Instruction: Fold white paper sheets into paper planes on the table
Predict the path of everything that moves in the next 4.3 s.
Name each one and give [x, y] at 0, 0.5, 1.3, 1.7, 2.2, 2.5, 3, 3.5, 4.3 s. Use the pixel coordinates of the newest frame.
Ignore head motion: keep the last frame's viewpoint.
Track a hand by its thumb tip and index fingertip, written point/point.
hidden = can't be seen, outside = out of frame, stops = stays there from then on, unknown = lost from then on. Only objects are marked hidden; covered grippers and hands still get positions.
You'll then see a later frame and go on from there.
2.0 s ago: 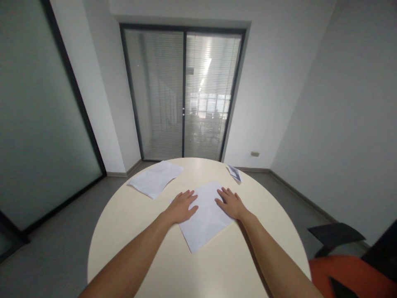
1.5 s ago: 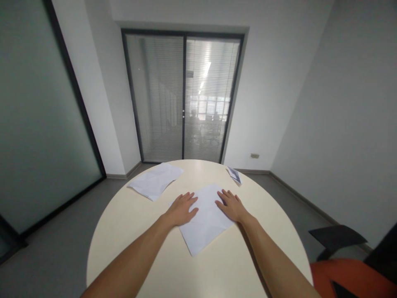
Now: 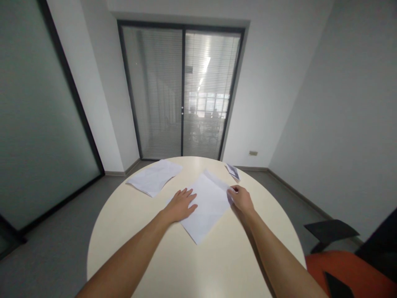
white paper sheet: [205, 204] [208, 173] [204, 212] [207, 213] [202, 195] [202, 193] [202, 193] stops
left hand: [196, 205]/[196, 195] [188, 185]/[184, 173] [194, 211]/[197, 200] [199, 216]/[202, 202] [197, 209]/[199, 198] [199, 214]/[201, 200] [199, 220]/[200, 200] [198, 218]/[200, 201] [191, 199]/[189, 205]
right hand: [230, 190]/[229, 190] [234, 182]/[231, 177] [210, 197]/[206, 194] [213, 200]/[214, 191] [208, 206]/[206, 195] [208, 205]/[206, 195] [206, 217]/[204, 198] [206, 221]/[203, 200] [219, 206]/[215, 202]

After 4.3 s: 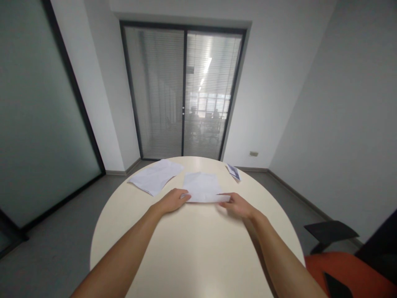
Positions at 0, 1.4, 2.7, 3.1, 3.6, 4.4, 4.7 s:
white paper sheet: [203, 188] [206, 188] [205, 185] [204, 184] [202, 191] [204, 198] [201, 199]
left hand: [191, 196]/[188, 202] [187, 192]/[184, 194] [185, 193]/[185, 183] [185, 190]/[184, 181] [182, 192]/[180, 182] [199, 206]/[201, 204] [199, 207]/[201, 195]
right hand: [219, 204]/[215, 200] [226, 187]/[227, 194] [224, 192]/[225, 184] [225, 192]/[224, 184] [223, 195]/[221, 185] [219, 192]/[215, 189] [204, 208]/[200, 195]

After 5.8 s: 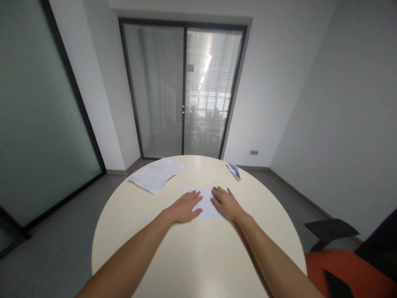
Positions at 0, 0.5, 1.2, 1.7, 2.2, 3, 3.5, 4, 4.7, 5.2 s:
white paper sheet: [206, 204] [207, 204] [206, 203] [203, 201] [201, 198] [200, 193] [201, 197] [207, 209] [210, 213] [201, 201]
left hand: [201, 211]/[203, 198] [202, 211]/[204, 198] [199, 208]/[199, 195] [196, 201]/[198, 190] [195, 201]/[195, 192] [199, 206]/[199, 195] [201, 211]/[203, 201] [203, 219]/[205, 212] [203, 219]/[204, 200] [195, 201]/[194, 193]
right hand: [212, 199]/[210, 192] [213, 200]/[214, 191] [214, 201]/[214, 191] [209, 206]/[211, 192] [208, 213]/[206, 196] [208, 215]/[205, 198] [207, 209]/[203, 201] [209, 204]/[204, 196] [215, 199]/[212, 197] [209, 205]/[204, 197]

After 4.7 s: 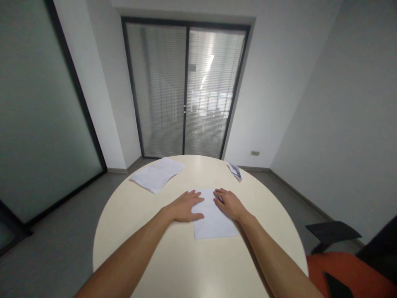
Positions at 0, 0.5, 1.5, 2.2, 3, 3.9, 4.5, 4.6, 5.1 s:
white paper sheet: [210, 213] [201, 200] [201, 196] [202, 196] [201, 196] [201, 194] stops
left hand: [203, 218]/[204, 200] [195, 200]/[194, 193] [200, 210]/[200, 197] [199, 212]/[200, 198] [198, 211]/[200, 197] [199, 209]/[201, 200] [199, 207]/[201, 203] stops
right hand: [215, 199]/[212, 197] [209, 205]/[204, 197] [211, 205]/[204, 202] [211, 205]/[205, 202] [205, 218]/[203, 197] [205, 222]/[203, 197] [206, 221]/[203, 197] [206, 220]/[203, 197] [206, 217]/[204, 198]

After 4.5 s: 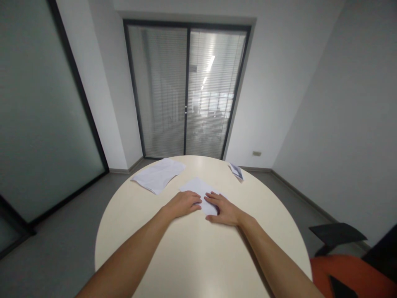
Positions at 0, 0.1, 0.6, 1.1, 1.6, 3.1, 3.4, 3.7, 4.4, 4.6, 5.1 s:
right hand: [207, 221]/[204, 197] [207, 221]/[204, 197] [208, 218]/[205, 198] [209, 216]/[206, 200] [210, 221]/[205, 200] [216, 196]/[213, 193] [216, 196]/[210, 190] [217, 198]/[210, 193] [212, 201]/[208, 197] [214, 199]/[210, 196] [208, 210]/[210, 192]

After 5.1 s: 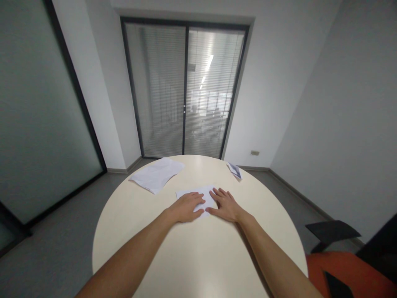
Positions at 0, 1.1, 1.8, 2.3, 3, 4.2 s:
left hand: [204, 211]/[206, 203] [201, 215]/[206, 202] [201, 216]/[207, 203] [202, 215]/[204, 199] [203, 221]/[207, 203] [203, 211]/[204, 200]
right hand: [207, 210]/[210, 191] [211, 203]/[208, 194] [211, 202]/[207, 197] [210, 204]/[206, 202] [214, 200]/[211, 201] [211, 206]/[207, 202]

